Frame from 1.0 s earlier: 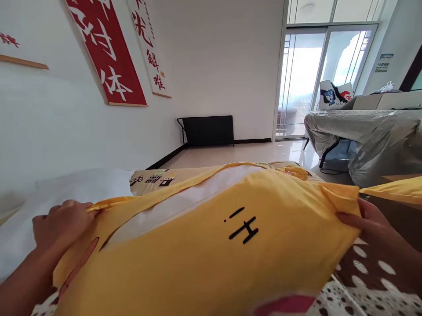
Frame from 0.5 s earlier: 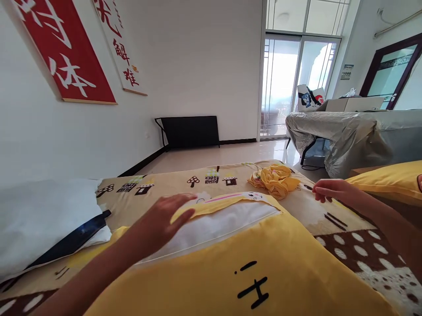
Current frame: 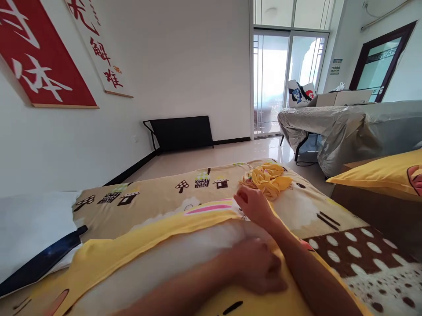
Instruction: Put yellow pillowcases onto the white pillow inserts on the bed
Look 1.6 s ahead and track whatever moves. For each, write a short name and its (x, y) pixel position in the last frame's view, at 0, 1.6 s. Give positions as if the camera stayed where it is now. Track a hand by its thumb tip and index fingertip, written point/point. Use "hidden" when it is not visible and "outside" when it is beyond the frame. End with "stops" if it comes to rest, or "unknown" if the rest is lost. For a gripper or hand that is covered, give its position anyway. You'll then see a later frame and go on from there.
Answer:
yellow bunny pillowcase: (191, 259) (211, 244)
right hand: (236, 196)/(238, 202) (265, 202)/(257, 199)

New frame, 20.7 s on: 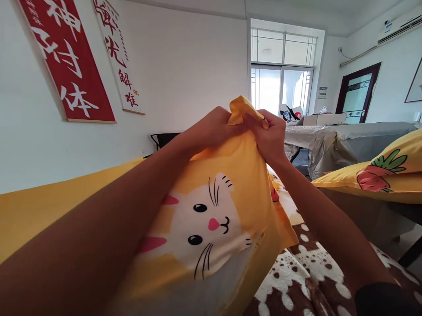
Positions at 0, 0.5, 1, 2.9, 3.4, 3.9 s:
yellow bunny pillowcase: (191, 224) (191, 203) (184, 205) (152, 203) (149, 224) (157, 214)
white pillow insert: (198, 294) (170, 264) (169, 274) (154, 253) (169, 263) (220, 219)
left hand: (250, 128)/(238, 136) (219, 104)/(209, 110) (224, 102)/(214, 105) unknown
right hand: (246, 114)/(247, 123) (259, 188)/(261, 197) (265, 210)/(268, 218) (256, 200)/(256, 201) (223, 234)/(228, 230) (237, 226)/(239, 226)

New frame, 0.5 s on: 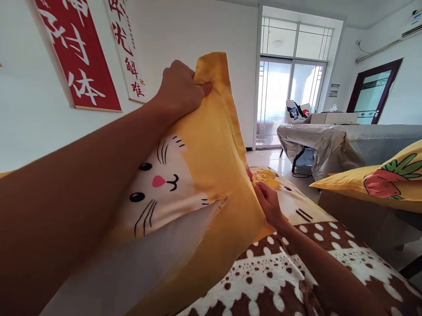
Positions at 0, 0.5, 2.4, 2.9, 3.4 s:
yellow bunny pillowcase: (175, 197) (169, 199) (142, 194) (133, 216) (145, 205)
white pillow insert: (142, 263) (144, 271) (141, 245) (152, 257) (212, 215)
left hand: (211, 90)/(199, 96) (216, 87)/(206, 91) unknown
right hand: (253, 186)/(254, 196) (259, 210)/(261, 217) (252, 198)/(251, 198) (212, 231)/(218, 227) (228, 223)/(231, 223)

